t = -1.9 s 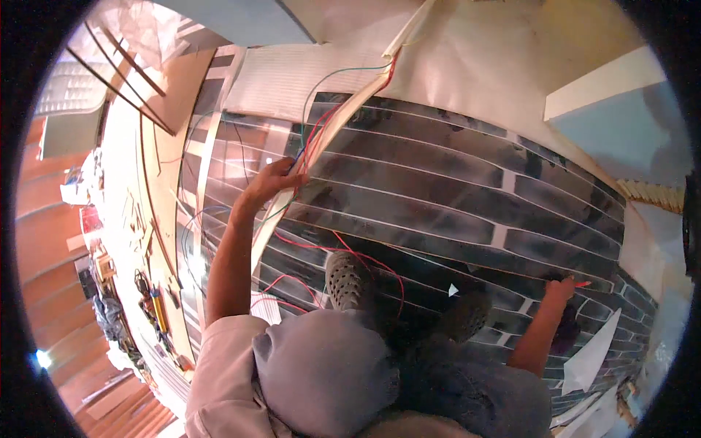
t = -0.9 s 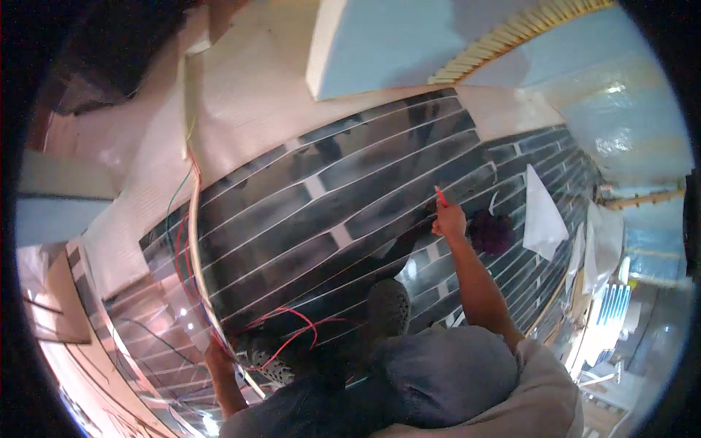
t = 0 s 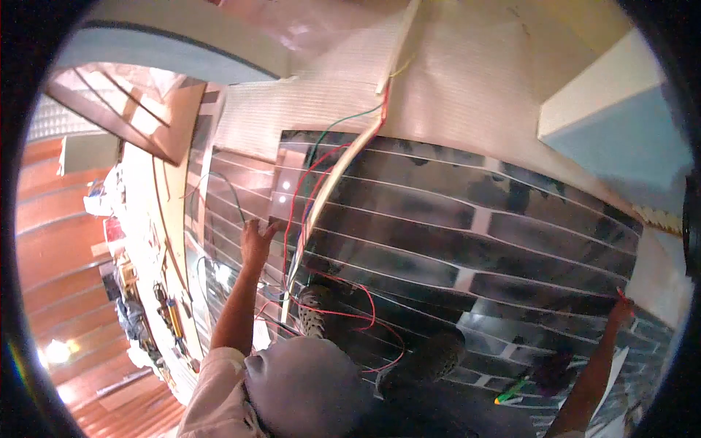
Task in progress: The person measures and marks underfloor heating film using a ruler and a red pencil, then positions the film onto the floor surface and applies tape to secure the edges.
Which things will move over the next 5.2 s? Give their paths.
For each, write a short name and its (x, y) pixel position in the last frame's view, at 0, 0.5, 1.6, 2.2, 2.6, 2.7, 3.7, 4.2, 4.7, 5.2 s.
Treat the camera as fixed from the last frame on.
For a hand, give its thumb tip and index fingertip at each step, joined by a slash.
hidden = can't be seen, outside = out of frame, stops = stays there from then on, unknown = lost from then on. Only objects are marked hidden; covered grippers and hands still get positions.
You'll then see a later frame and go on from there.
dark brick-patterned flooring panel: (449, 224) (451, 220) (373, 174) (378, 162) (368, 167) (361, 176) (366, 163) (354, 162) (380, 175) (394, 173)
red pencil: (621, 295) (633, 270) (602, 256) hidden hidden hidden (599, 236) (582, 230) (571, 261) (551, 275)
left hand: (271, 234)/(254, 229) (280, 188)/(271, 187) (228, 137)/(229, 141) (232, 126)/(234, 122) (221, 160)/(217, 154) (211, 173)/(211, 167) (228, 175)/(215, 170) (228, 170)/(217, 166) (227, 179)/(223, 172) (224, 180)/(224, 174)
right hand: (622, 293)/(623, 287) (630, 271)/(628, 271) (601, 252)/(606, 245) (598, 242)/(600, 239) (597, 245)/(598, 241) (592, 245)/(591, 244) (595, 231)/(595, 224) (584, 230)/(588, 227) (565, 251)/(578, 250) (548, 271)/(559, 269)

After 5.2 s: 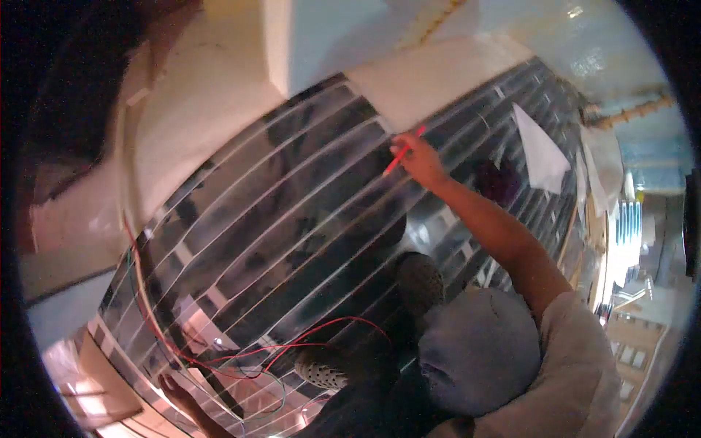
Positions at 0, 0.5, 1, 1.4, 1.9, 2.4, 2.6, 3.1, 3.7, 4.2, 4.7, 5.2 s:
dark brick-patterned flooring panel: (243, 232) (247, 213) stops
red pencil: (404, 150) (478, 277) (488, 282) (494, 245) (469, 190) (440, 242) (446, 234) (438, 198) (330, 116) (326, 125) (303, 106) (300, 107)
metal try square ruler: hidden (503, 245) (492, 267) (496, 237) (432, 194) (316, 164) (307, 148) (315, 143) stops
left hand: (168, 374)/(164, 371) (234, 353)/(224, 345) (249, 352)/(247, 346) (286, 305)/(289, 287) (393, 205)/(398, 184) (277, 135)/(270, 122) (271, 113)/(265, 106) (274, 110)/(268, 104) (275, 112)/(269, 104) (286, 111)/(269, 105) stops
right hand: (399, 151)/(404, 141) (473, 273)/(475, 265) (490, 282)/(491, 283) (492, 246)/(491, 243) (452, 190)/(449, 191) (437, 230)/(433, 232) (440, 229)/(437, 230) (424, 194)/(425, 200) (312, 112)/(311, 104) (330, 128)/(335, 129) (322, 115)/(308, 104) (321, 118)/(308, 110)

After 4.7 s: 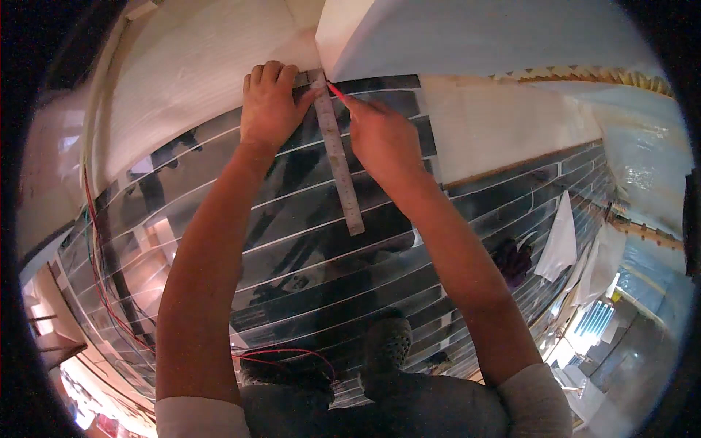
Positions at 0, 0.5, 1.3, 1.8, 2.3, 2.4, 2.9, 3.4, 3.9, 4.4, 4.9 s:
red pencil: (341, 96) (336, 97) (336, 93) (337, 91) (338, 108) (340, 91) (346, 148) (339, 96) (341, 127) (414, 288) (208, 306)
metal try square ruler: (336, 150) (333, 151) (336, 150) (337, 151) (335, 151) (340, 150) (332, 152) (338, 152) (324, 145) (268, 266) (200, 318)
left hand: (315, 89)/(296, 71) (313, 89)/(292, 71) (313, 90)/(293, 71) (313, 89)/(295, 71) (313, 92)/(292, 75) (318, 90)/(298, 73) (310, 89)/(291, 74) (314, 87)/(296, 70) (285, 81)/(276, 71) (202, 231)/(192, 216) (174, 291)/(195, 271)
right hand: (360, 120)/(348, 97) (357, 124)/(345, 104) (357, 124)/(346, 102) (356, 126)/(345, 104) (357, 137)/(352, 124) (358, 126)/(350, 112) (354, 165)/(362, 165) (351, 136)/(354, 132) (356, 171)/(353, 149) (396, 294)/(394, 282) (220, 331)/(209, 298)

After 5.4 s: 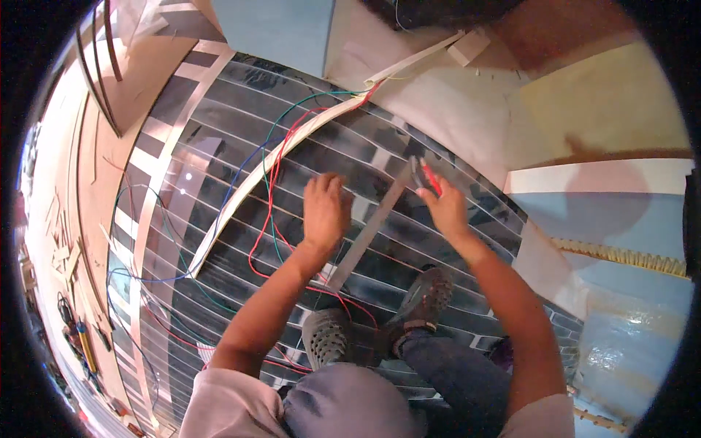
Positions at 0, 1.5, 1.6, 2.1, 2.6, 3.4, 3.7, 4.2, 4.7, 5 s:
red pencil: (432, 178) (342, 94) (346, 97) (345, 98) (345, 98) (465, 184) (469, 140) (311, 64) (308, 66) (301, 68)
metal try square ruler: (378, 219) (298, 125) (301, 126) (303, 124) (302, 124) (301, 126) (302, 126) (303, 130) stops
white cable conduit with colored wires: (263, 168) (351, 184) (346, 196) (331, 223) stops
left hand: (351, 196)/(347, 174) (364, 167)/(347, 157) (358, 146)/(336, 160) (338, 131)/(330, 109) (337, 131)/(328, 108) (332, 130)/(327, 108) (332, 130)/(327, 109) (334, 129)/(328, 107) stops
right hand: (420, 189)/(432, 174) (352, 94)/(351, 83) (354, 94)/(352, 83) (355, 97)/(350, 84) (356, 96)/(352, 84) (466, 190)/(473, 179) (479, 155)/(473, 149) (305, 67)/(313, 69) (304, 72)/(318, 71) (297, 78)/(313, 76)

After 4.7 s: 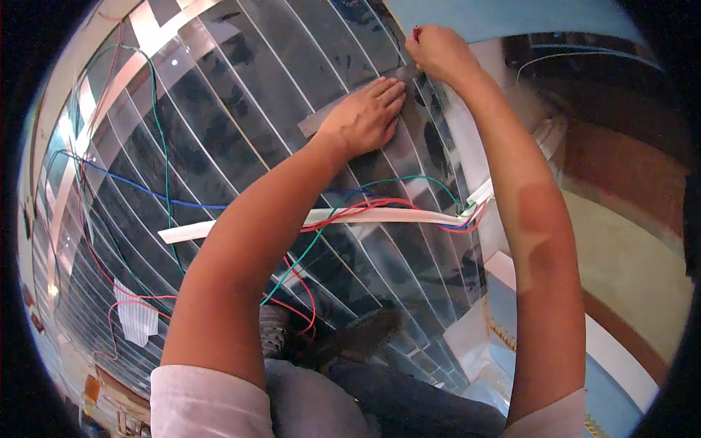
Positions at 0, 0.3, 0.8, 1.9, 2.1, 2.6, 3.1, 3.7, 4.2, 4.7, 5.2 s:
red pencil: (416, 35) (409, 32) (415, 37) (395, 49) (405, 38) (416, 85) (435, 328) (398, 415) (364, 377) (416, 367) (402, 359)
metal try square ruler: (356, 99) (355, 100) (354, 100) (349, 102) (348, 102) (351, 96) (365, 88) (360, 65) (380, 23) (418, 342) (432, 350)
left hand: (396, 120)/(404, 95) (397, 120)/(405, 94) (395, 118)/(404, 94) (392, 121)/(400, 97) (394, 120)/(403, 96) (388, 120)/(399, 95) (380, 120)/(398, 103) (325, 63)/(324, 50) (327, 56)/(328, 47) (408, 323)/(417, 322) (446, 355)/(451, 352)
right hand: (408, 39)/(419, 47) (398, 39)/(412, 49) (396, 40)/(406, 53) (383, 49)/(393, 61) (391, 42)/(397, 53) (410, 86)/(417, 87) (436, 333)/(440, 330) (396, 412)/(397, 413) (363, 383)/(365, 381) (407, 363)/(430, 352) (405, 365)/(406, 363)

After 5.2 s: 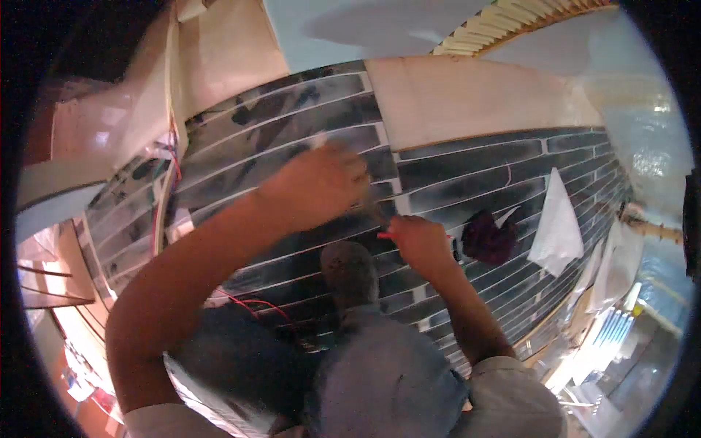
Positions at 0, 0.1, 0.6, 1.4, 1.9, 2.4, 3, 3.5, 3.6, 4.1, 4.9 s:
red pencil: (386, 235) (415, 211) (413, 142) (406, 142) (409, 145) (404, 146) (414, 143) (417, 146) (416, 147) (417, 152) (419, 152)
metal try square ruler: (367, 197) (396, 163) (401, 120) (395, 118) (397, 118) (389, 119) (398, 121) stops
left hand: (344, 195)/(352, 181) (321, 169)/(337, 147) (199, 249)/(192, 232) (215, 253)/(206, 243) (216, 249)/(206, 245) (210, 249)/(206, 246) (209, 246)/(204, 245) (210, 245)/(206, 244) (210, 243)/(207, 242) (214, 246)/(209, 242) (217, 246)/(211, 241)
right hand: (402, 234)/(402, 231) (418, 218)/(420, 213) (411, 146)/(418, 145) (408, 143)/(416, 144) (408, 146)/(417, 146) (406, 145)/(418, 145) (412, 153)/(418, 145) (414, 155)/(420, 146) stops

